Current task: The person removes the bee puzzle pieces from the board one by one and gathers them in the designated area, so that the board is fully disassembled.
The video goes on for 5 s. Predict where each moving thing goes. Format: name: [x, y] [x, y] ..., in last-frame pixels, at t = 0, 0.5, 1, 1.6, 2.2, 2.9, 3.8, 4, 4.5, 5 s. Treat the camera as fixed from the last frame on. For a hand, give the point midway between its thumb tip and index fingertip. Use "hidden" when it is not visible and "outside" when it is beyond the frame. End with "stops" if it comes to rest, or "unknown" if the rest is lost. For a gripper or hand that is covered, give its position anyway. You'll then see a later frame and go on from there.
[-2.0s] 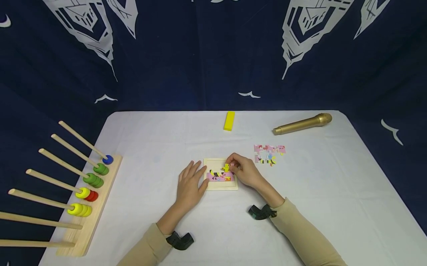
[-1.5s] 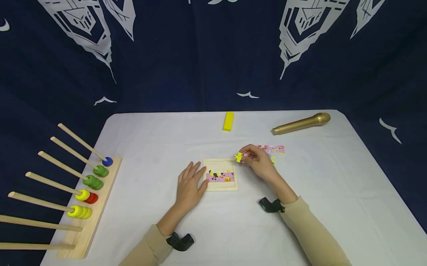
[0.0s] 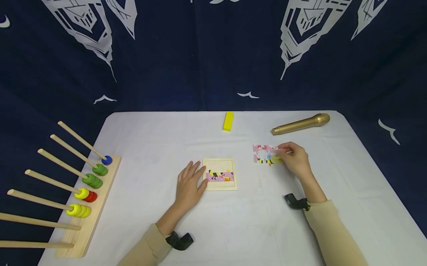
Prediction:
pink corner puzzle piece with striped bee tail: [210, 177] [210, 177] [210, 177] [211, 176] [211, 176] [211, 176] [210, 176] [211, 174] [245, 165] [260, 168]
right hand: [283, 150] [243, 158] [216, 171] [215, 176] [214, 176] [215, 177] [215, 175] [217, 172] [249, 163] [266, 166]

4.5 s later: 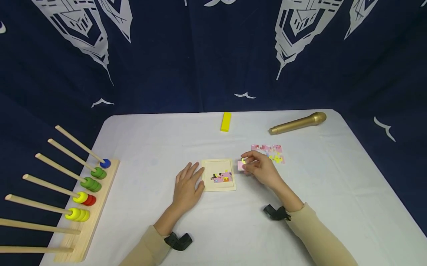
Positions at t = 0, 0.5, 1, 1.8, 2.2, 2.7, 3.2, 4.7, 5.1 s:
pink corner puzzle piece with striped bee tail: [242, 165] [257, 167] stops
right hand: [247, 163] [263, 165] [264, 168] [240, 165] [223, 172] [222, 176] stops

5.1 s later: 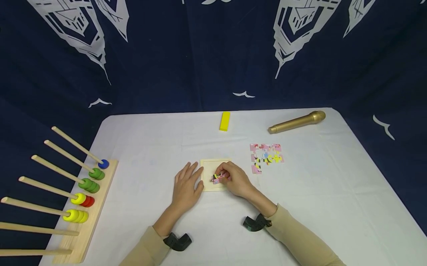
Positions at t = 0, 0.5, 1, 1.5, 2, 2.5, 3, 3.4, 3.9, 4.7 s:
pink edge puzzle piece with bee belly: [217, 178] [223, 172] [265, 159] [270, 169] stops
right hand: [223, 177] [231, 169] [272, 156] [278, 165] [279, 158] [246, 162] [230, 172] [229, 174] [229, 175] [231, 172]

